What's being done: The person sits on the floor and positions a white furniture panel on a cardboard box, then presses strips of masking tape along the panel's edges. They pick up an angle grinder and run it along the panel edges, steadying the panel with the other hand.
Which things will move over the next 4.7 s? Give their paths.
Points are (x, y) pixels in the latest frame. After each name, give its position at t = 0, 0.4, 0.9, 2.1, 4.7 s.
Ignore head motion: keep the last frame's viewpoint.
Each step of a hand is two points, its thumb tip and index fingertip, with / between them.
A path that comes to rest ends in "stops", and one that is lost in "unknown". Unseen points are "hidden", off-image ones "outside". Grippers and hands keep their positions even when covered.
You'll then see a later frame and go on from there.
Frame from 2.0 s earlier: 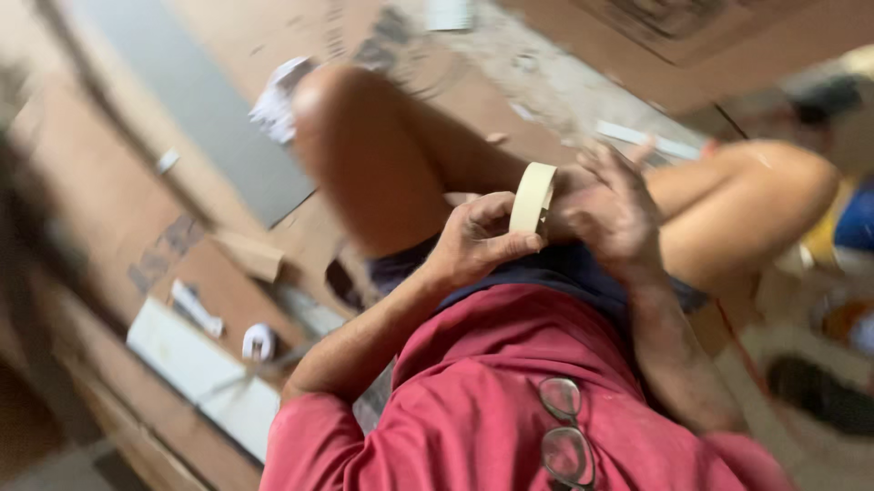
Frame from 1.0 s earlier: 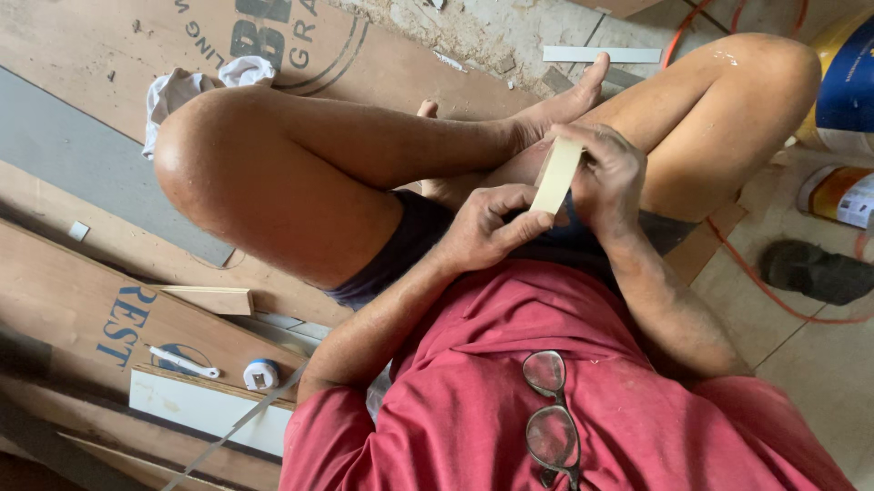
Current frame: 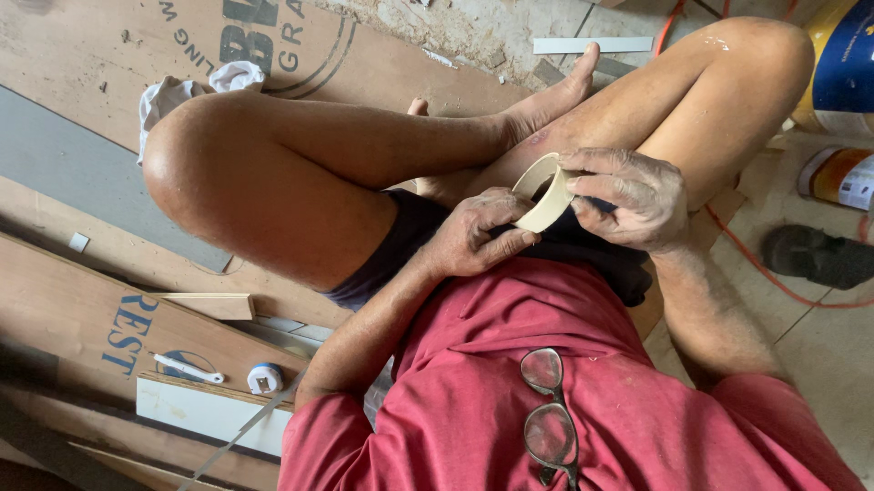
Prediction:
roll of masking tape: (542, 194) (527, 196) (516, 183) (500, 195) outside
left hand: (534, 239)/(533, 230) (509, 238)/(511, 225) (502, 224)/(502, 212) (470, 204)/(485, 207) outside
right hand: (567, 190)/(574, 182) (575, 196)/(579, 191) (554, 190)/(559, 179) (550, 196)/(539, 169) outside

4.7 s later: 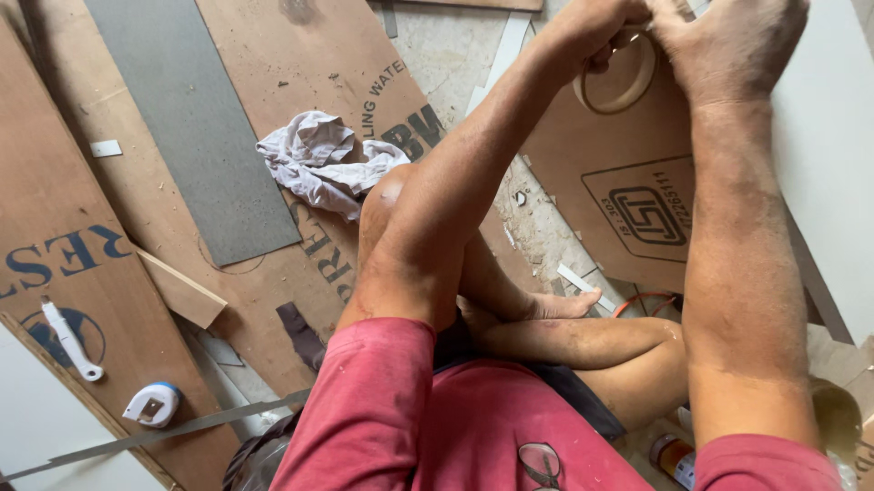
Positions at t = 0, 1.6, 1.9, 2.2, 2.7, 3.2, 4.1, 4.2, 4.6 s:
roll of masking tape: (615, 71) (623, 130) (618, 113) (626, 119) (608, 175) (661, 140) (636, 159) (638, 159) (640, 147)
left hand: (651, 4)/(640, 29) (655, 82)/(637, 100) (665, 57)/(651, 81) (652, 61)/(658, 82) (630, 137)/(630, 150) (667, 163)/(716, 100) (675, 109)/(660, 131) (680, 104)/(665, 123) (677, 91)/(673, 115)

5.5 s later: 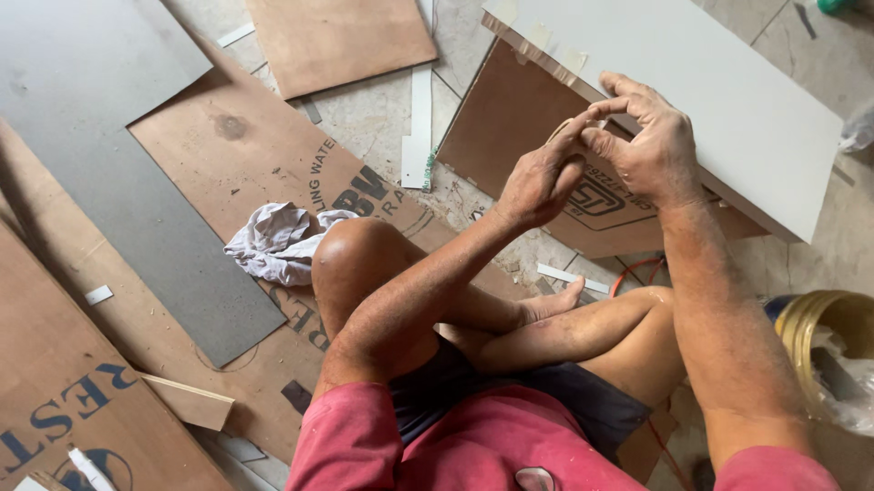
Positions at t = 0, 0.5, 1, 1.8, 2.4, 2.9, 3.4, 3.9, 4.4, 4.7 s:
roll of masking tape: (563, 139) (577, 138) (567, 173) (570, 208) (583, 178) (587, 171) (586, 189) (594, 185) (596, 180) (589, 266)
left hand: (575, 161)/(587, 106) (590, 122)/(586, 121) (583, 126)/(575, 148) (575, 158)/(581, 173) (594, 197)/(608, 148) (612, 145)/(604, 153) (604, 149)/(595, 168) (598, 141)/(602, 148) (620, 129)/(610, 150) (619, 238)/(625, 232)
right hand: (581, 134)/(595, 108) (608, 87)/(617, 85) (595, 80)/(637, 59) (596, 96)/(605, 94) (611, 176)/(624, 165) (629, 114)/(642, 116) unknown

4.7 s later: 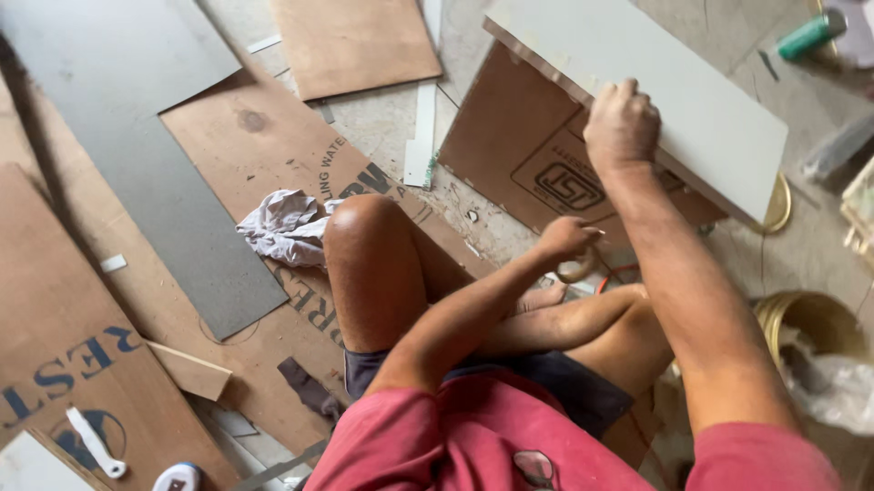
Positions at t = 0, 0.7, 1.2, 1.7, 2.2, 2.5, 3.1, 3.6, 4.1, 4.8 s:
roll of masking tape: (575, 262) (570, 195) (581, 187) (582, 200) (584, 207) (575, 260) (608, 214) (552, 206) (581, 225) (588, 226)
left hand: (602, 234)/(607, 230) (576, 213)/(593, 177) (603, 147)/(594, 163) (590, 159)/(583, 180) (581, 167)/(584, 179) (569, 221)/(567, 235) (609, 235)/(633, 193) (554, 215)/(556, 162) (567, 244)/(583, 184) (587, 249)/(584, 190)
right hand: (607, 92)/(611, 99) (593, 194)/(597, 193) (619, 126)/(629, 131) unknown

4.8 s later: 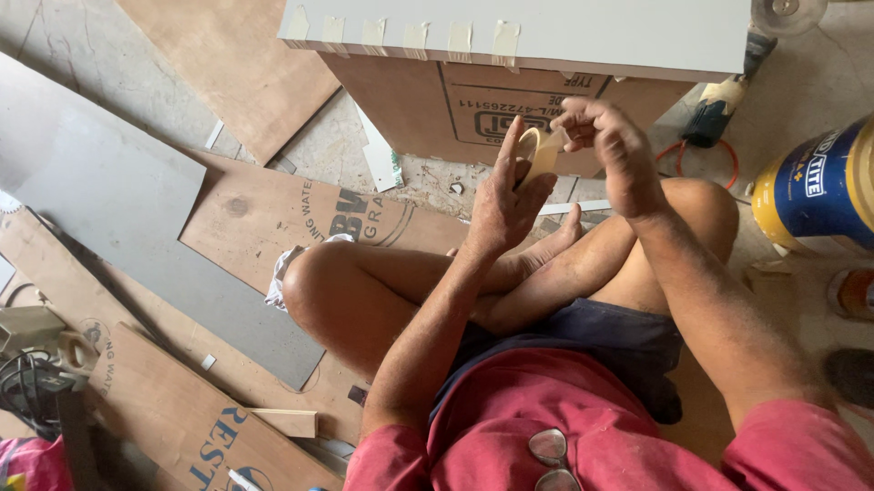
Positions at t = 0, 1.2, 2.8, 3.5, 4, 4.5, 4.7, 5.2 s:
roll of masking tape: (538, 155) (575, 129) (579, 159) (596, 135) (599, 131) (605, 148) (599, 198) (610, 174)
left hand: (550, 180)/(512, 119) (563, 81)/(574, 99) (596, 175)/(584, 108) (589, 95)/(594, 106) (590, 82)/(596, 93) (605, 103)/(615, 113) (581, 157)/(592, 164) (599, 185)/(616, 130)
right hand: (589, 134)/(566, 113) (569, 55)/(588, 36) (598, 145)/(609, 147) unknown

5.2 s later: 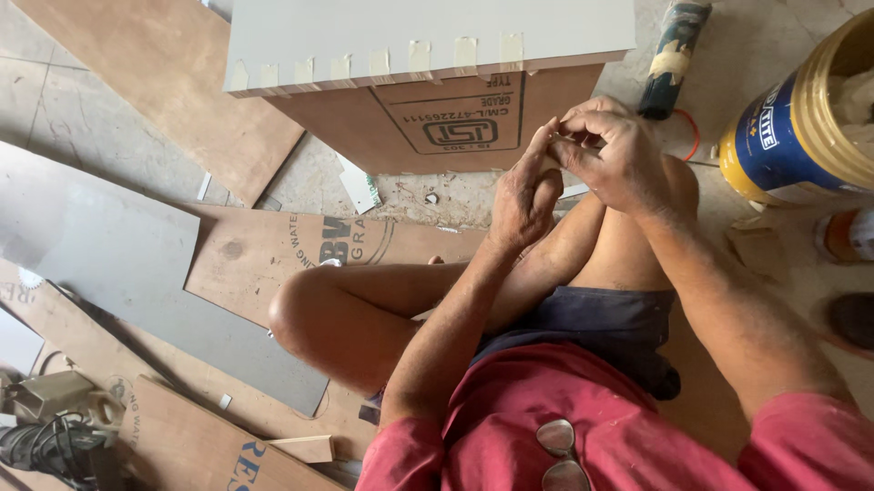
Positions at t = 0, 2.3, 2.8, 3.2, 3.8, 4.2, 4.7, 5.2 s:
roll of masking tape: (549, 161) (547, 171) (583, 148) (601, 132) (614, 117) (622, 114) (637, 172) (240, 92)
left hand: (543, 173)/(544, 119) (535, 150)/(545, 144) (590, 159)/(588, 105) (599, 95)/(595, 100) (598, 82)/(603, 102) (594, 77)/(610, 87) (634, 125)/(642, 140) (208, 52)/(218, 58)
right hand: (553, 140)/(558, 133) (597, 49)/(575, 25) (596, 130)/(604, 127) (610, 64)/(622, 65) (603, 48)/(608, 57) (610, 64)/(612, 44) (622, 41)/(618, 40) (600, 84)/(646, 2)

